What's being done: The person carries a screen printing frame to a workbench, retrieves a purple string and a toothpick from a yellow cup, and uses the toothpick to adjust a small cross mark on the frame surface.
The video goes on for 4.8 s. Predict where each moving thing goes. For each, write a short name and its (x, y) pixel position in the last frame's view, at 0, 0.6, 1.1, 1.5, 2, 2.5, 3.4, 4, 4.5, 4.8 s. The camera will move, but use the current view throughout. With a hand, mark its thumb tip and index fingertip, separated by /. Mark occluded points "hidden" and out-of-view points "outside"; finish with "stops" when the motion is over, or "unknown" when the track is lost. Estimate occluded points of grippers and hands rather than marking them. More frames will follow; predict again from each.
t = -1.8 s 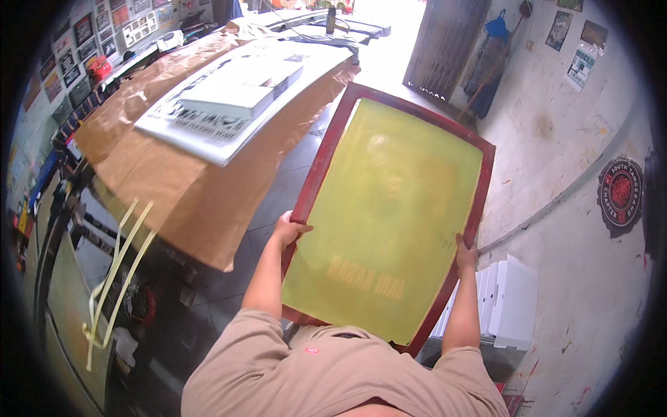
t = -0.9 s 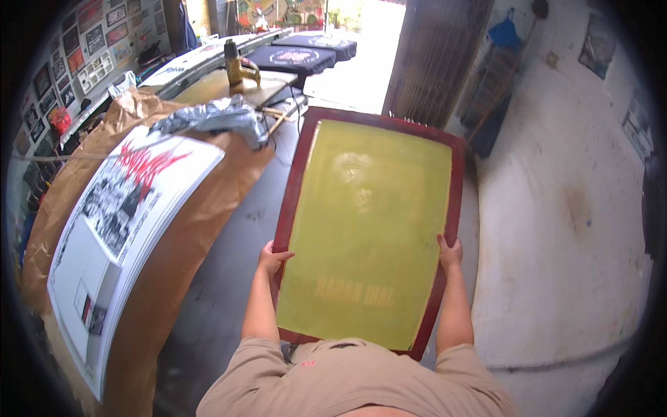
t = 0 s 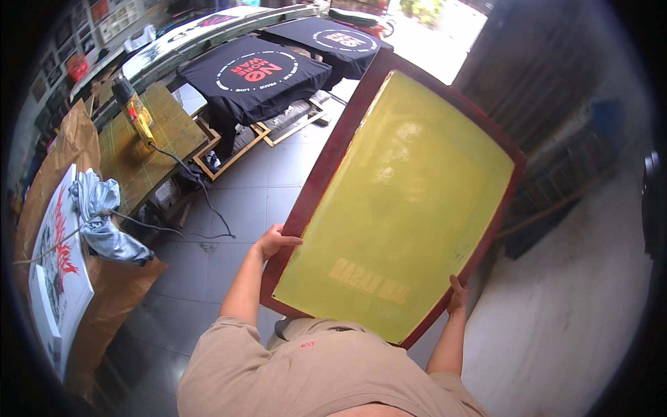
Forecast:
red screen printing frame with green mesh: (402, 203) (410, 49) (382, 17) (371, 13) (382, 10) (366, 6) outside (311, 2) (284, 0) outside
left hand: (300, 242)/(303, 233) (355, 56)/(352, 56) (342, 16)/(337, 18) outside/(348, 1) outside (360, 7)/(345, 11) (334, 7)/(327, 8) (314, 9)/(307, 12) (289, 8)/(283, 12) (279, 6)/(274, 9)
right hand: (453, 276)/(457, 271) (481, 63)/(478, 66) (416, 14)/(418, 21) (403, 3)/(404, 9) (400, 5)/(399, 8) (386, 4)/(385, 6) outside/(340, 0) outside/(314, 0) outside outside

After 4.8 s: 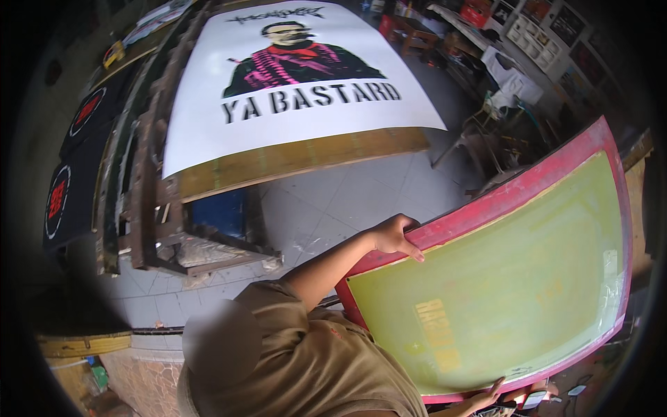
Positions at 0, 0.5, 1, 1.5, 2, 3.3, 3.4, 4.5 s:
red screen printing frame with green mesh: (511, 287) (534, 212) (534, 156) (513, 106) (459, 49) (391, 13) (391, 12) outside
left hand: (421, 259)/(424, 240) (472, 193)/(466, 182) (488, 144)/(482, 137) (473, 113)/(463, 107) (431, 68)/(425, 65) (368, 14)/(365, 16) (369, 12)/(366, 14) outside
right hand: (507, 378)/(503, 376) (547, 302)/(543, 305) (562, 223)/(561, 227) (546, 158)/(543, 165) (501, 90)/(500, 90) (414, 19)/(420, 27) (414, 19)/(420, 27) outside

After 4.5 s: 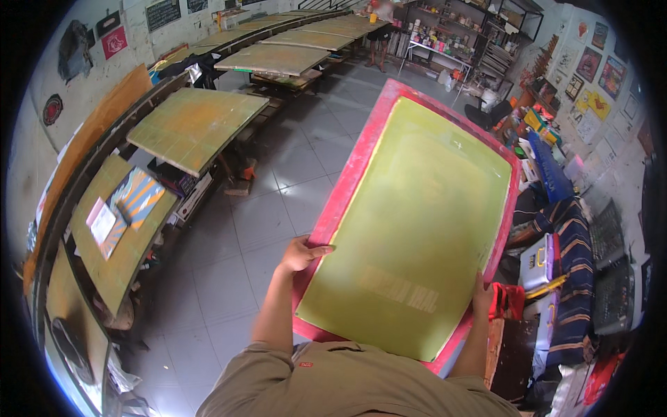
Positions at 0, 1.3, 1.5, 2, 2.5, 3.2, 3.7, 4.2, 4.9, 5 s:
red screen printing frame with green mesh: (419, 219) (416, 74) (415, 64) (374, 30) (347, 31) (339, 33) stops
left hand: (331, 249)/(324, 243) (382, 74)/(378, 76) (388, 64)/(384, 66) (362, 37)/(359, 39) (339, 34)/(337, 38) (332, 37)/(335, 47) stops
right hand: (478, 273)/(485, 278) (449, 101)/(454, 108) (449, 88)/(453, 94) (404, 38)/(406, 42) (356, 26)/(358, 29) (340, 26)/(340, 29) stops

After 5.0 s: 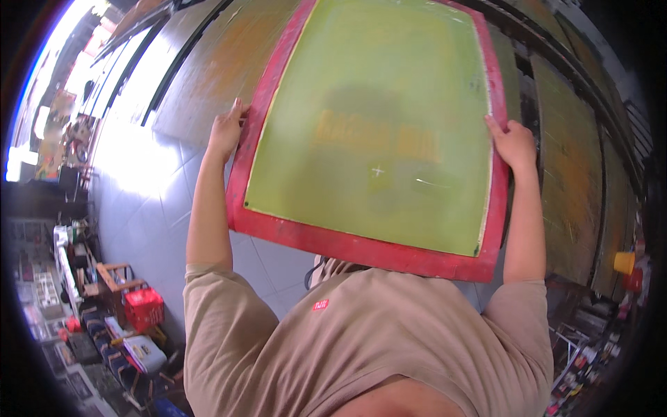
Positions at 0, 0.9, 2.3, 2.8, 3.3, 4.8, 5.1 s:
red screen printing frame with green mesh: (377, 104) (380, 107) (400, 103) stops
yellow plastic cup: (623, 263) (623, 263) (623, 263) (623, 263) (626, 265) (591, 213) (595, 218)
left hand: (241, 102)/(249, 116) (266, 108)/(254, 99) (307, 289)/(293, 262) (405, 331)/(401, 313) (553, 304)/(551, 290) (535, 313)/(532, 307) (547, 284)/(546, 278)
right hand: (489, 118)/(507, 132) (498, 124)/(504, 128) (501, 217)/(507, 219) (520, 319)/(525, 316) (624, 263)/(629, 270) (588, 225)/(595, 214) (613, 219)/(612, 210)

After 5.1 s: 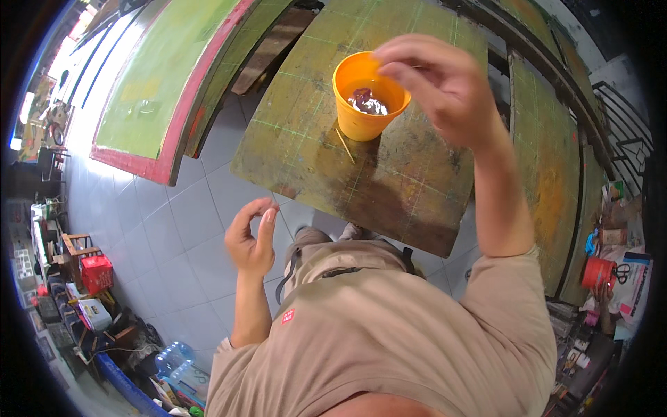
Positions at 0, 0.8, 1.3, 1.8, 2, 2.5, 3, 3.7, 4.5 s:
purple rag wad: (362, 96) hidden hidden (369, 80) (380, 76) (390, 73) (386, 74) (395, 86) (402, 65)
left hand: (272, 210)/(267, 199) (320, 144)/(309, 116) (317, 140)/(307, 114) stops
right hand: (389, 76)/(381, 62) (381, 131)/(384, 133) (385, 120)/(382, 121) (379, 86)/(361, 78) (385, 84)/(373, 77) (376, 79)/(372, 70) (386, 83)/(378, 71) (426, 106)/(404, 86) (410, 90)/(402, 69)

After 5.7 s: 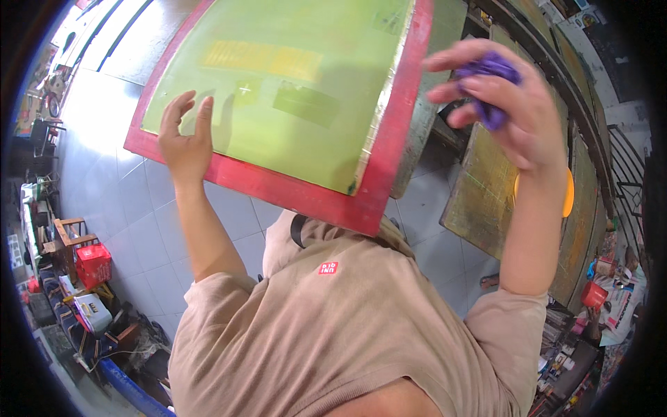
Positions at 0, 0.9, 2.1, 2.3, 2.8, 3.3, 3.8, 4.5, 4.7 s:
purple rag wad: (490, 83) (244, 38) (321, 80) (273, 109) (317, 97) (342, 138) (342, 138) (356, 121) (339, 104)
left hand: (205, 102)/(191, 95) (193, 112)/(191, 109) (198, 114)/(192, 110) (198, 113)/(192, 110) (196, 112)/(192, 109) (206, 111)/(201, 108) (214, 113)/(204, 109) (224, 121)/(205, 110) (223, 115)/(203, 105)
right hand: (474, 78)/(453, 56) (225, 34)/(236, 42) (334, 88)/(319, 77) (294, 114)/(274, 108) (332, 101)/(317, 93) (352, 147)/(342, 133) (352, 149)/(342, 134) (353, 132)/(368, 112) (323, 101)/(327, 76)

